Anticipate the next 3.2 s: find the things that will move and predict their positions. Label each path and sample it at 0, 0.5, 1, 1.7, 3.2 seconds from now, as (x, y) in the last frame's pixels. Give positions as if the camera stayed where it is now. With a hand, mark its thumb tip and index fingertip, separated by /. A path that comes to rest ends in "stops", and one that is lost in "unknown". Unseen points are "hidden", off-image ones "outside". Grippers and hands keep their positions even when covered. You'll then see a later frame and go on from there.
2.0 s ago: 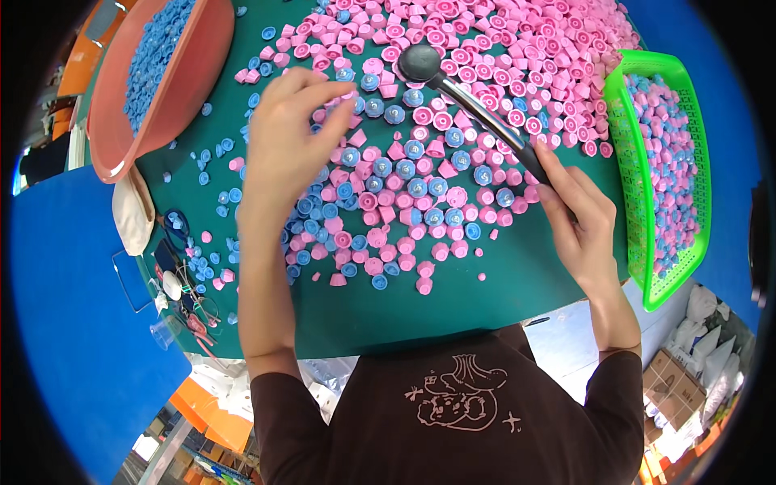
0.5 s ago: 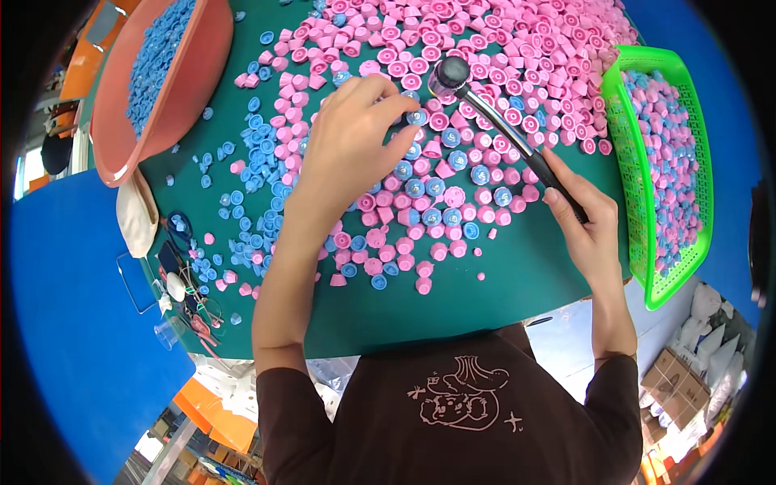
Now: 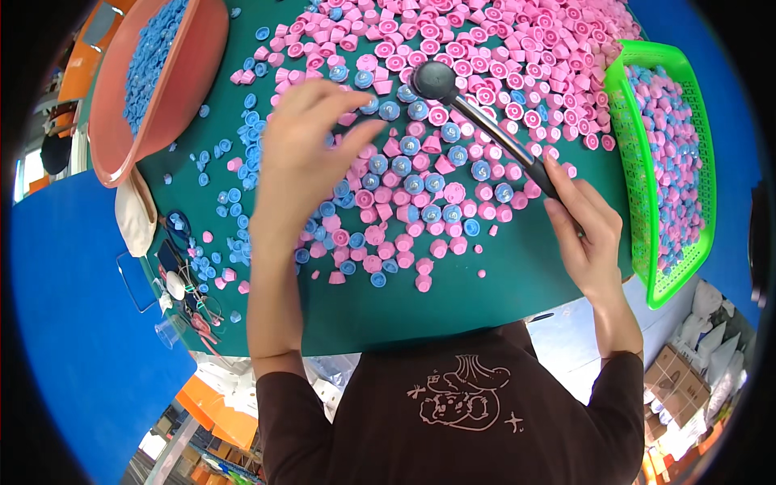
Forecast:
black-handled mallet: (489, 127) (514, 106) (506, 115) (505, 103) (505, 111)
left hand: (369, 129)/(360, 103) (264, 218)/(258, 209) (264, 175)/(248, 163) (399, 84)/(414, 67) (299, 185)/(293, 170)
right hand: (547, 200)/(541, 156) (552, 179)/(555, 135) (549, 184)/(547, 142) (548, 165)/(545, 122) (545, 178)/(543, 136)

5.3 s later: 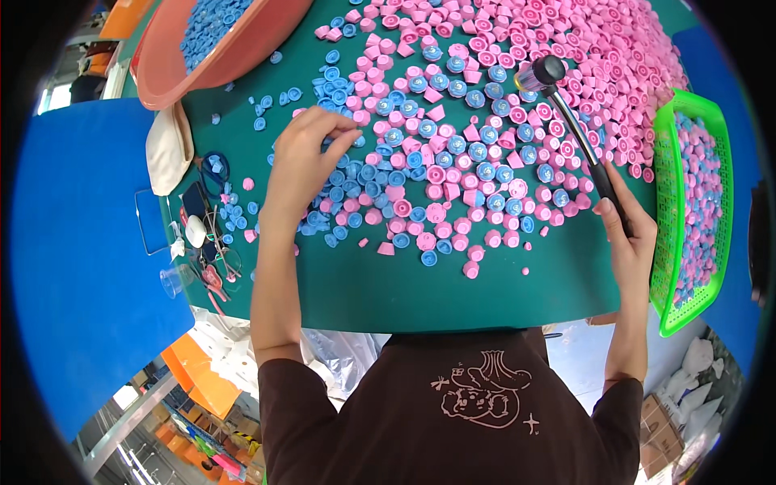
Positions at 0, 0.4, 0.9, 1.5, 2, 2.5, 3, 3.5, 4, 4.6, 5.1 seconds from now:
black-handled mallet: (580, 136) (579, 134) (581, 145) (555, 154) (579, 143) (574, 151) (580, 151) (607, 154) (596, 162) (610, 148) (593, 145)
small blue plastic cap: hidden hidden hidden hidden hidden hidden (326, 165) (525, 113) (537, 111) hidden hidden
left hand: (355, 143)/(351, 130) (360, 148)/(358, 128) (504, 122)/(515, 105) (386, 98)/(382, 81) (346, 178)/(347, 162) (335, 176)/(330, 157) (331, 174)/(316, 163) (514, 122)/(518, 97) (537, 122)/(533, 100) (309, 146)/(302, 138) (320, 152)/(307, 142)
right hand: (600, 200)/(609, 162) (602, 202)/(609, 165) (603, 213)/(611, 175) (595, 222)/(597, 181) (599, 211)/(609, 169) (595, 213)/(605, 174) (598, 216)/(606, 178) (617, 223)/(626, 189) (613, 226)/(622, 191) (621, 212)/(630, 177) (609, 214)/(617, 180)

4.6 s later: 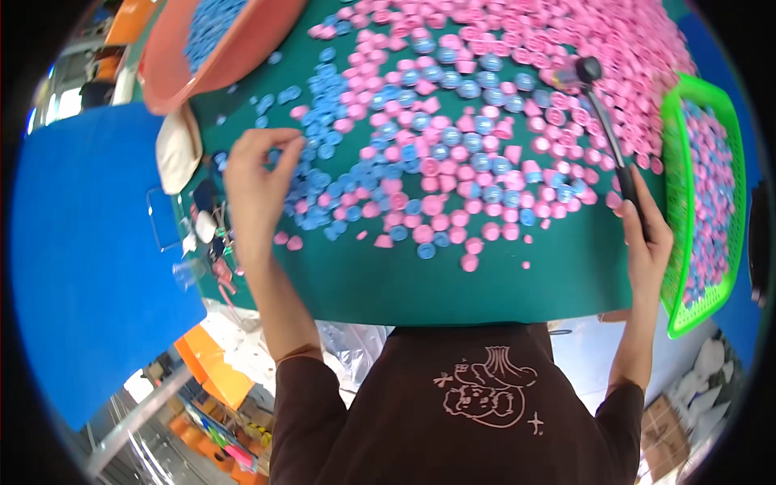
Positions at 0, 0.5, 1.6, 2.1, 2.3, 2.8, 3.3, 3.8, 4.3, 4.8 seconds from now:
black-handled mallet: (611, 136) (593, 133) (605, 158) (628, 149) (605, 143) (597, 142) (589, 143) (598, 143) (611, 172) (611, 181)
small blue plastic cap: hidden (313, 143) (551, 115) hidden hidden hidden hidden hidden hidden hidden
small blue plastic cap: hidden hidden hidden hidden hidden hidden hidden (341, 149) (544, 136) (562, 136)
left hand: (304, 145)/(298, 137) (319, 150)/(306, 140) (539, 119)/(544, 97) (305, 134)/(300, 124) (325, 156)/(318, 146) (338, 140)/(329, 134) (333, 156)/(320, 147) (339, 158)/(332, 142) (536, 145)/(542, 128) (555, 147)/(559, 122)
right hand: (625, 203)/(633, 166) (611, 206)/(620, 169) (621, 231)/(630, 195) (633, 220)/(642, 186) (623, 211)/(632, 175) (615, 211)/(625, 173) (609, 210)/(616, 176) (616, 213)/(625, 175) (622, 237)/(633, 204) (623, 249)/(635, 216)

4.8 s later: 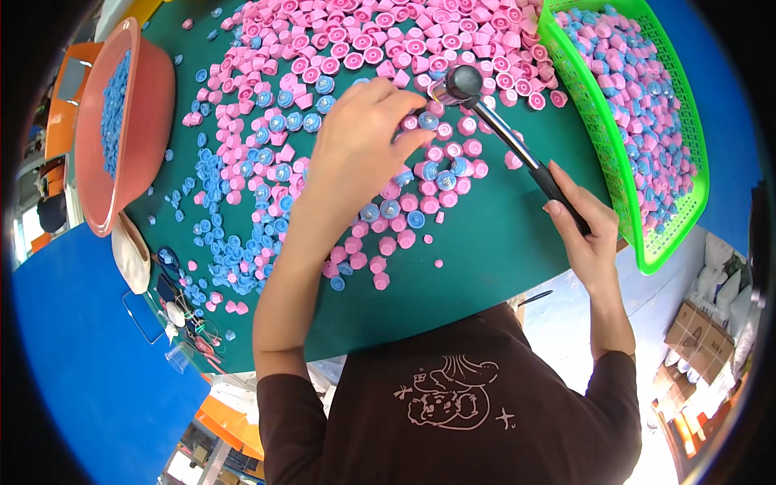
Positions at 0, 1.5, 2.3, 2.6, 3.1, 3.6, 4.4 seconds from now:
black-handled mallet: (509, 139) (486, 114) (423, 77) (388, 81) (388, 66) (390, 62) (382, 60)
small blue plastic cap: hidden (229, 209) (317, 74) hidden hidden hidden hidden
small blue plastic cap: hidden hidden hidden hidden (207, 139) (197, 137) (307, 65)
left hand: (424, 134)/(418, 107) (231, 214)/(219, 207) (314, 85)/(305, 69) (240, 113)/(229, 101) (218, 142)/(207, 137) (204, 142)/(195, 135) (285, 80)/(279, 61)
right hand: (550, 206)/(552, 166) (528, 174)/(526, 129) (483, 129)/(473, 85) (455, 118)/(432, 73) (449, 113)/(436, 74) (453, 109)/(441, 69) (446, 104)/(422, 58)

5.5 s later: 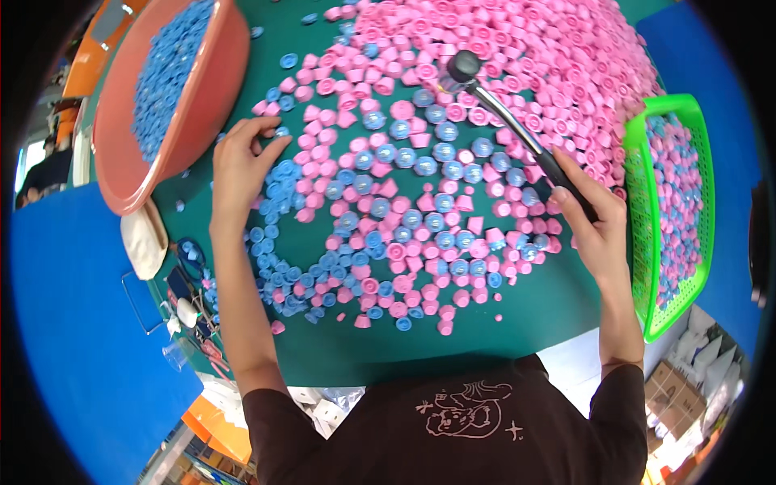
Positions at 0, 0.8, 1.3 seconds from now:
black-handled mallet: (515, 127) (536, 144) (537, 127)
small blue plastic cap: (281, 132) (432, 113) hidden
left hand: (285, 140)/(275, 124) (453, 123)/(439, 100) (255, 173)/(249, 163)
right hand: (556, 192)/(556, 152) (572, 208)/(574, 167) (570, 199)/(572, 159)

